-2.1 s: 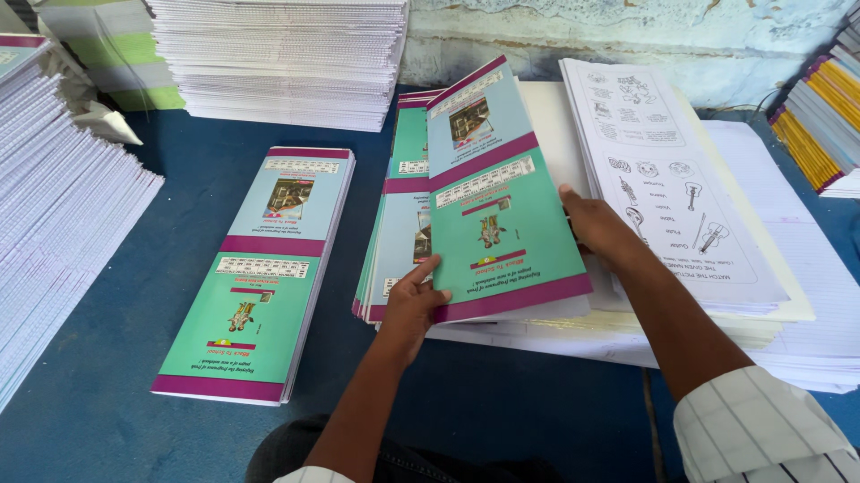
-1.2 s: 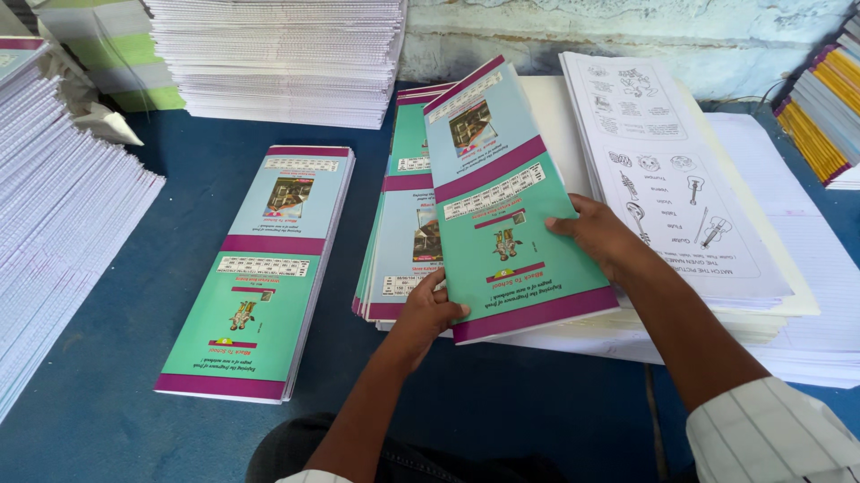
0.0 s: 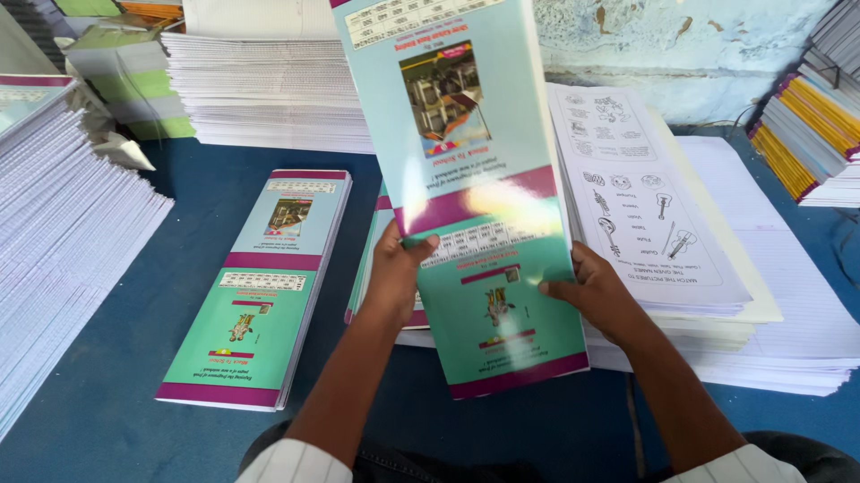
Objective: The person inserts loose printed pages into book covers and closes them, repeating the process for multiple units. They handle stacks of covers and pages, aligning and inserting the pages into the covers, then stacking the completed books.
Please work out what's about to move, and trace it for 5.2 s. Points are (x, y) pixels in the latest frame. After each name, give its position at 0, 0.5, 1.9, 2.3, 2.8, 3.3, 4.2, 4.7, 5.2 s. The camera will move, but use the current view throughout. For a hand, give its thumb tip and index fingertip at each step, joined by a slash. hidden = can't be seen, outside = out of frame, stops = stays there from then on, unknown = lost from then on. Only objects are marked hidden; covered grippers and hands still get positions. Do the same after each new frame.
green and blue cover with pages inside: (473, 195) (527, 246) (534, 259) (536, 264) (528, 264) (528, 264) (520, 236) (523, 221) (505, 220)
left hand: (438, 237)/(434, 215) (473, 297)/(471, 272) (484, 305)/(481, 285) (483, 318)/(479, 298) (481, 321)/(474, 299) (480, 319)/(476, 303) (468, 285)/(471, 265) (476, 268)/(470, 240) (456, 317)/(445, 287)
right hand: (544, 287)/(540, 260) (583, 249)/(581, 222) (588, 260)/(586, 242) (584, 278)/(582, 255) (579, 279)/(578, 259) (576, 277)/(575, 256) (563, 295)/(557, 278) (565, 276)/(560, 255) (553, 277)/(548, 262)

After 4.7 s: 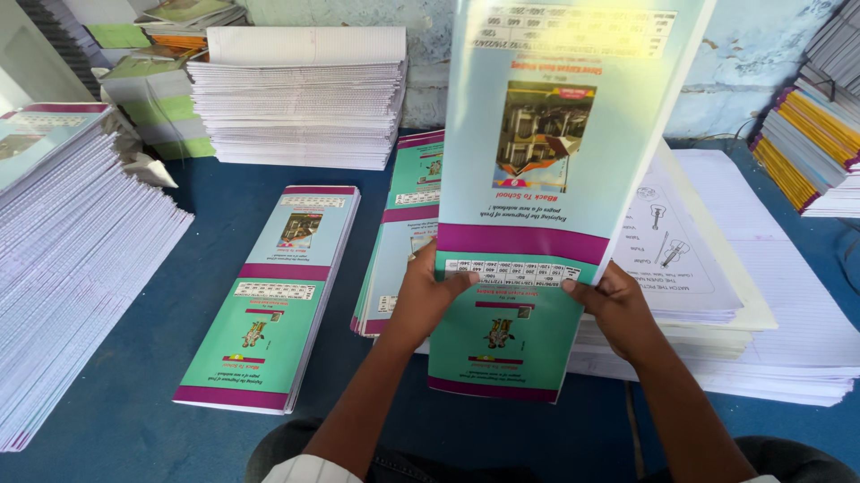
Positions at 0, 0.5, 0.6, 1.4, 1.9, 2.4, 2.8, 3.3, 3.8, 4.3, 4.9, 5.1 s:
green and blue cover with pages inside: (524, 231) (507, 230) (506, 230) (441, 200) (433, 237) (429, 242) (395, 228) (307, 227) (273, 257) (275, 276) stops
left hand: (478, 276)/(473, 249) (460, 324)/(450, 295) (458, 329)/(447, 293) (400, 285)/(390, 259) (394, 297)/(388, 275) (391, 293)/(384, 274) (353, 284)/(346, 259) (253, 287)/(244, 256) (216, 309)/(208, 279) (219, 326)/(207, 298) (226, 327)/(204, 310) (223, 328)/(216, 318)
right hand: (566, 284)/(561, 264) (555, 285)/(550, 271) (551, 285)/(545, 268) (479, 236)/(478, 216) (465, 249)/(464, 240) (457, 265)/(458, 250) (421, 251)/(428, 239) (332, 273)/(334, 259) (289, 301)/(289, 285) (290, 319)/(291, 304) (283, 336)/(290, 332) (277, 338)/(285, 332)

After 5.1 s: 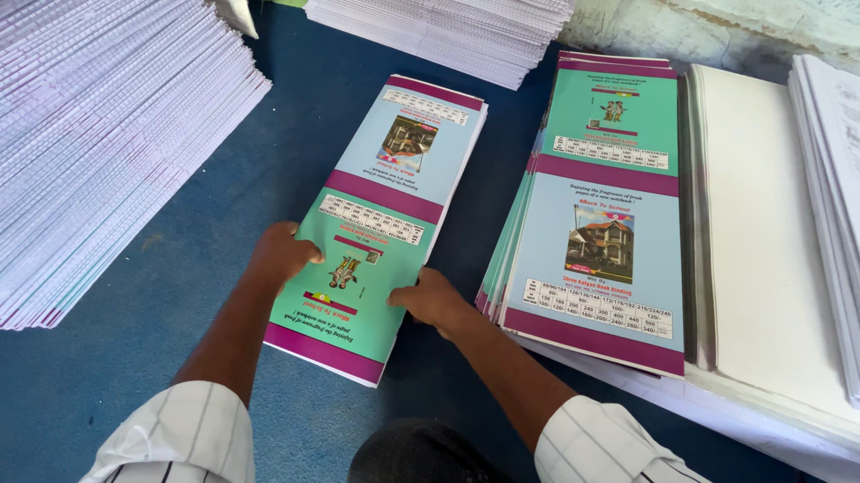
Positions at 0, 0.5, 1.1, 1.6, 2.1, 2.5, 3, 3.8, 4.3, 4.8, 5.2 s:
green and blue cover with pages inside: (380, 209) (384, 213) (397, 223) stops
green and blue folded book cover: (606, 186) (606, 186) (606, 186) (606, 186) (606, 186) (606, 186) (606, 186) (604, 202) (595, 203) (578, 207) (593, 207)
left hand: (319, 262)/(308, 243) (325, 268)/(306, 232) (431, 241)/(413, 192) (557, 307)/(547, 278) (560, 322)/(530, 284) (559, 322)/(528, 284) (558, 297)/(538, 288) (523, 276)/(526, 276) (534, 310)/(510, 288) (506, 309)/(485, 280) (533, 304)/(518, 276)
right hand: (389, 298)/(393, 289) (397, 292)/(395, 277) (484, 262)/(504, 221) (624, 318)/(633, 287) (626, 345)/(632, 318) (624, 343)/(632, 318) (600, 404)/(624, 329) (627, 372)/(622, 364) (616, 409)/(651, 326) (600, 416)/(617, 346) (611, 420)/(630, 344)

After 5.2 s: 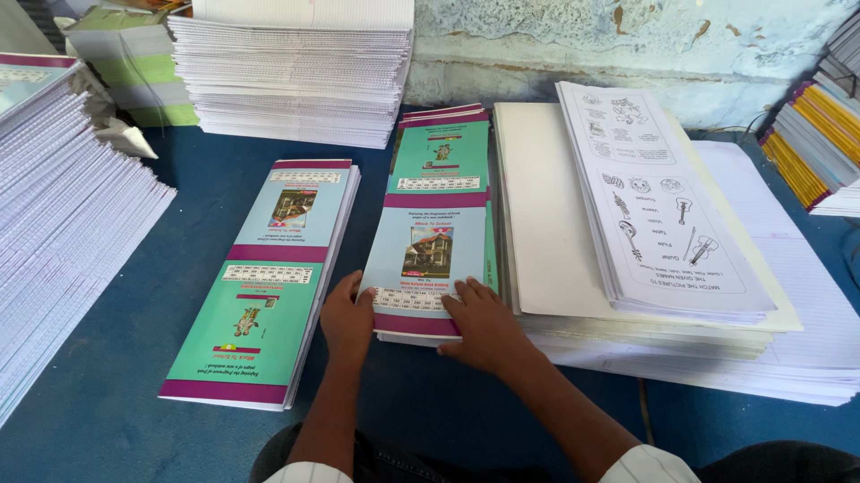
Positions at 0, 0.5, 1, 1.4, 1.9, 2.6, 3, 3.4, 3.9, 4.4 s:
green and blue folded book cover: (434, 211) (426, 210) (425, 207) (422, 210) (442, 209) (459, 212) (443, 216) (421, 188) (418, 166) (412, 158)
left hand: (370, 288)/(357, 271) (375, 288)/(369, 264) (360, 269)/(384, 260) (393, 274)/(395, 251) (424, 243)/(429, 227) (435, 244)/(445, 226) (411, 237)/(419, 217) (414, 196)/(410, 191) (420, 149)/(409, 128) (415, 120)/(404, 95)
right hand: (440, 355)/(446, 297) (450, 336)/(448, 286) (467, 289)/(456, 274) (500, 262)/(485, 259) (561, 240)/(564, 202) (581, 248)/(590, 228) (578, 238)/(646, 187) (565, 251)/(613, 197) (533, 270)/(555, 219) (514, 288)/(528, 231)

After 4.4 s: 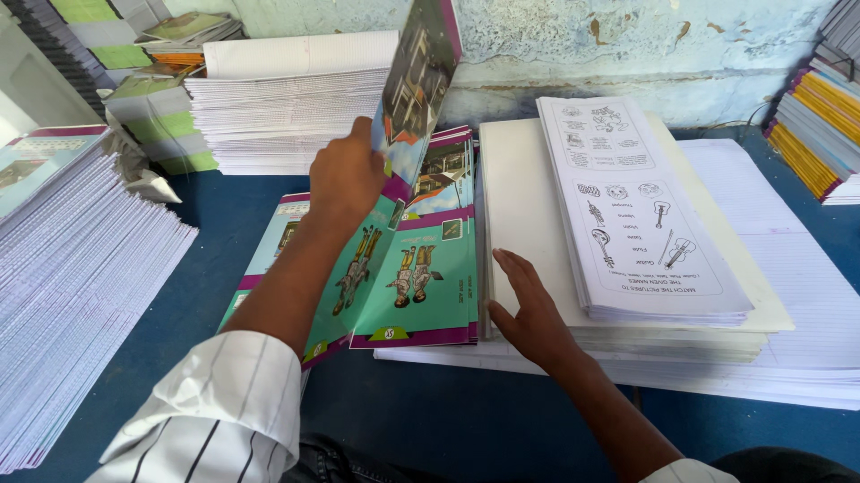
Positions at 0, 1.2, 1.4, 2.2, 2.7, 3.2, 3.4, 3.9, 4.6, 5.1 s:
green and blue folded book cover: (392, 188) (416, 250) (421, 255) (458, 254) (463, 252) (460, 254) (464, 251) (478, 255) (438, 250) (435, 250)
left hand: (379, 156)/(367, 135) (416, 190)/(393, 181) (434, 198)/(411, 200) (474, 204)/(446, 223) (479, 270)/(475, 270) (502, 354)/(477, 286) (497, 338)/(483, 272) (441, 288)/(464, 262) (340, 283)/(346, 266) (330, 282)/(332, 271)
right hand: (487, 306)/(495, 250) (449, 318)/(460, 269) (453, 310)/(464, 269) (463, 290)/(466, 253) (474, 284)/(479, 250) (490, 274)/(479, 248) (500, 265)/(480, 239) (508, 278)/(505, 247) (531, 283)/(544, 251) (509, 295)/(507, 273)

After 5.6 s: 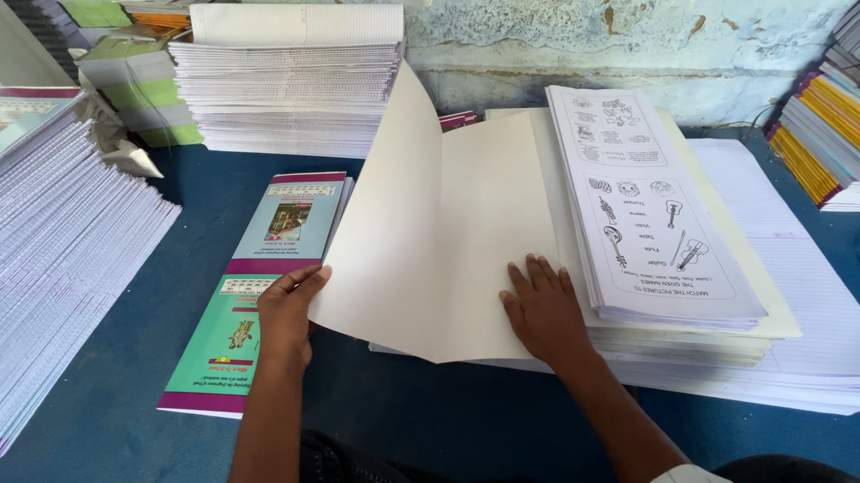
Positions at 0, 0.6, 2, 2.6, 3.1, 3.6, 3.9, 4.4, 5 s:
white printed picture pages: (637, 197) (637, 197) (637, 197) (641, 194) (625, 201) (618, 203) (616, 204) (611, 202) (590, 199)
left hand: (327, 272)/(325, 269) (359, 300)/(358, 295) (420, 311)/(423, 301) (422, 313)/(425, 307) stops
right hand: (505, 294)/(514, 265) (509, 292)/(519, 262) (586, 260)/(600, 233) (601, 266)/(610, 246) (605, 255)/(635, 253) (636, 260)/(688, 277) (637, 264)/(687, 277) (645, 258)/(671, 258) (630, 245)/(643, 245)

